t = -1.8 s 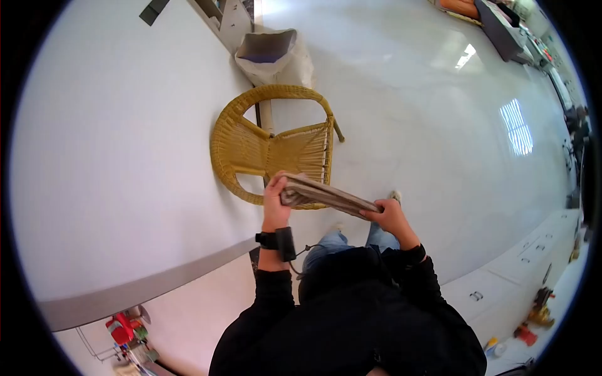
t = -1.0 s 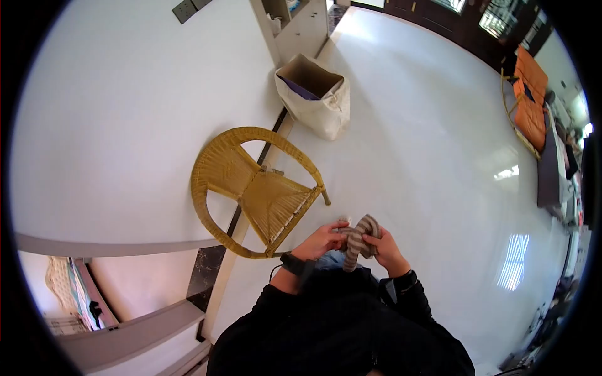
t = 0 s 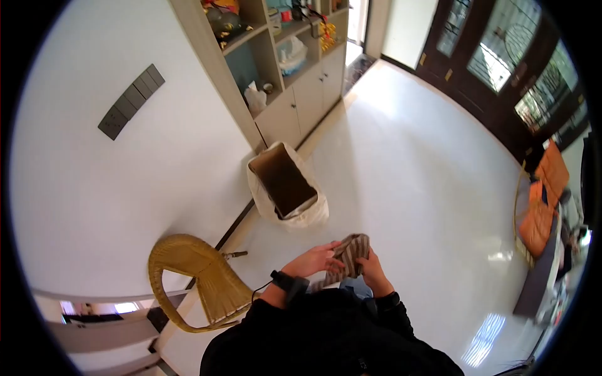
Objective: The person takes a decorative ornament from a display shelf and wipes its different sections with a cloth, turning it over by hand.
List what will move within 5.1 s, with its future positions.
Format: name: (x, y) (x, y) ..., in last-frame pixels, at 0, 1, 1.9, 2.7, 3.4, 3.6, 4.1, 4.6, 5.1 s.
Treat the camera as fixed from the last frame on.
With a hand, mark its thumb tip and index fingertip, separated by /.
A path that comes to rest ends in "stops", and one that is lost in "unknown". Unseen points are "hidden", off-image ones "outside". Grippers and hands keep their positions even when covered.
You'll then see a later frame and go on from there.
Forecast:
brown striped cloth: (349, 255) (343, 82) (284, 28) (273, 7) (223, 20) (219, 13) (229, 24) (211, 10) (227, 17)
left hand: (332, 252)/(341, 245) (315, 88)/(320, 87) (296, 16)/(299, 15) (268, 5)/(259, 6) (230, 21)/(216, 21) (232, 16)/(219, 6) (241, 30)/(233, 21) (225, 16)/(218, 8) (238, 23)/(235, 15)
right hand: (356, 259)/(356, 242) (363, 77)/(358, 78) (285, 30)/(276, 39) (280, 5)/(269, 9) (234, 20)/(232, 9) (233, 25)/(229, 10) stops

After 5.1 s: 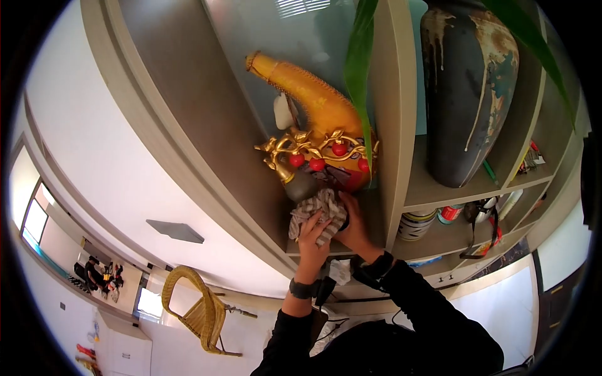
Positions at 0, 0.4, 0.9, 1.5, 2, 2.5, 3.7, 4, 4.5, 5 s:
brown striped cloth: (319, 212) (295, 279) (283, 290) (288, 294) (294, 291) (295, 288) (324, 323) (324, 323) (296, 297) (293, 273)
gray-green gourd ornament with gold branch and red berries: (302, 183) (302, 186) (298, 186) (298, 185) (294, 188) (291, 216) (320, 298) (325, 287) (323, 283) (319, 287)
left hand: (327, 237)/(330, 220) (272, 282)/(287, 273) (268, 295)/(281, 287) (276, 297)/(286, 295) (282, 298)/(290, 288) (287, 292)/(299, 284) (306, 299)/(321, 293) (307, 297)/(322, 296) (272, 293)/(295, 287) (320, 275)/(296, 251)
right hand: (327, 229)/(340, 193) (327, 223)/(341, 187) (296, 204)/(302, 165) (298, 203)/(297, 167) (293, 207)/(294, 170) (295, 233)/(286, 194) (314, 305)/(310, 272) (317, 307)/(313, 273) (317, 307)/(310, 269) (316, 306)/(306, 271)

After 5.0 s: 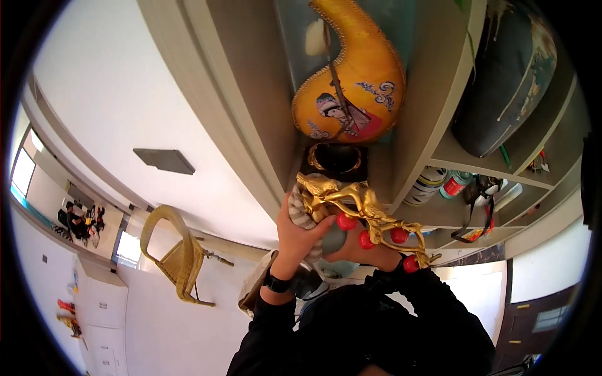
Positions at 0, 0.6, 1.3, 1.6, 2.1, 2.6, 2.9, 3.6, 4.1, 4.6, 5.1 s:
brown striped cloth: (302, 212) (378, 202) (338, 196) (282, 170) (287, 130) (291, 126) (291, 119) (288, 123) (272, 189) (289, 140) (295, 128)
gray-green gourd ornament with gold branch and red berries: (330, 233) (363, 246) (355, 235) (318, 194) (322, 135) (319, 127) (321, 121) (317, 124) (316, 130) (318, 123) (323, 124)
left hand: (334, 218)/(308, 187) (375, 224)/(373, 198) (358, 221)/(333, 193) (305, 174)/(275, 157) (308, 114)/(279, 103) (305, 111)/(282, 102) (309, 104)/(286, 98) (298, 120)/(284, 111) (268, 197)/(257, 189) (296, 150)/(277, 134) (300, 134)/(286, 117)
right hand: (323, 255)/(316, 212) (362, 267)/(356, 227) (354, 252)/(351, 214) (315, 209)/(310, 172) (317, 162)/(309, 111) (315, 147)/(313, 108) (316, 142)/(319, 99) (314, 141)/(318, 99) (314, 149)/(318, 106) (316, 147)/(313, 103) (316, 145)/(326, 108)

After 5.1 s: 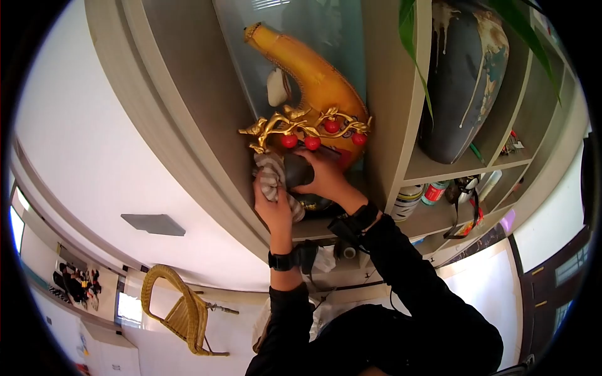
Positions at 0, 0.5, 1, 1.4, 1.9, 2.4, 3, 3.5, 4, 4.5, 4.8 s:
brown striped cloth: (272, 179) (275, 205) (269, 237) (272, 239) (275, 235) (280, 234) (327, 235) (363, 244) (403, 244) (388, 256) (386, 261)
left hand: (278, 184)/(262, 170) (280, 213)/(264, 201) (271, 245)/(257, 237) (272, 247)/(259, 238) (276, 243)/(262, 233) (282, 243)/(270, 233) (327, 245)/(318, 232) (358, 244)/(354, 234) (402, 250)/(401, 233) (388, 253)/(383, 240) (390, 257)/(387, 244)
right hand: (295, 190)/(297, 153) (302, 199)/(306, 154) (311, 210)/(311, 170) (310, 210)/(309, 170) (310, 208)/(312, 166) (330, 210)/(333, 203) (354, 243)/(339, 231) (450, 212)/(418, 212) (457, 230)/(418, 224) unknown

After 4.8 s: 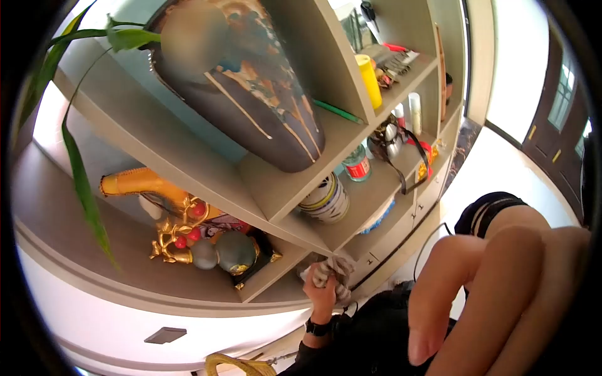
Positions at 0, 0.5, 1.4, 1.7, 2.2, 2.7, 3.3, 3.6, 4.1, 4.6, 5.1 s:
brown striped cloth: (332, 275) (334, 276) (324, 289) (325, 283) (335, 284) (316, 297) (297, 310) (248, 291) (280, 237) (257, 227) (197, 163)
left hand: (334, 270)/(324, 260) (334, 276)/(324, 267) (323, 289)/(313, 282) (327, 285)/(316, 278) (333, 285)/(324, 281) unknown

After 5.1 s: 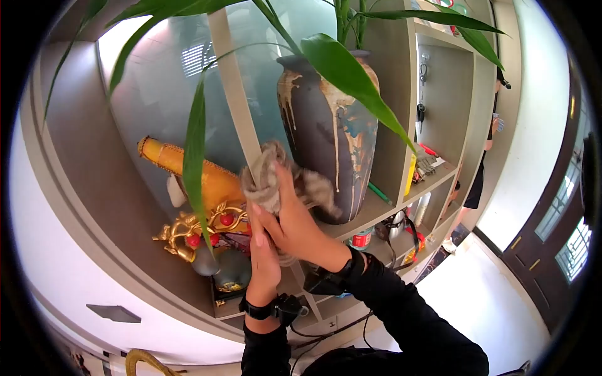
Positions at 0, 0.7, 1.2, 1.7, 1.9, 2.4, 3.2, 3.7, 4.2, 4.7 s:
brown striped cloth: (278, 183) (291, 245) (312, 311) (300, 281) (296, 276) (303, 294) (295, 275) (314, 298) (310, 315) (299, 319)
left hand: (249, 232)/(248, 205) (299, 289)/(290, 262) (312, 328)/(305, 308) (288, 312)/(275, 290) (293, 299)/(280, 275) (314, 305)/(295, 283) (313, 299)/(289, 270) (293, 307)/(291, 290) (237, 246)/(233, 230) (220, 234)/(222, 223)
right hand: (258, 212)/(276, 163) (290, 268)/(289, 250) (315, 318)/(316, 304) (311, 275)/(312, 260) (298, 282)/(301, 262) (311, 292)/(309, 280) (306, 275)/(303, 268) (333, 292)/(331, 291) (325, 305)/(319, 297) (311, 313)/(305, 304)

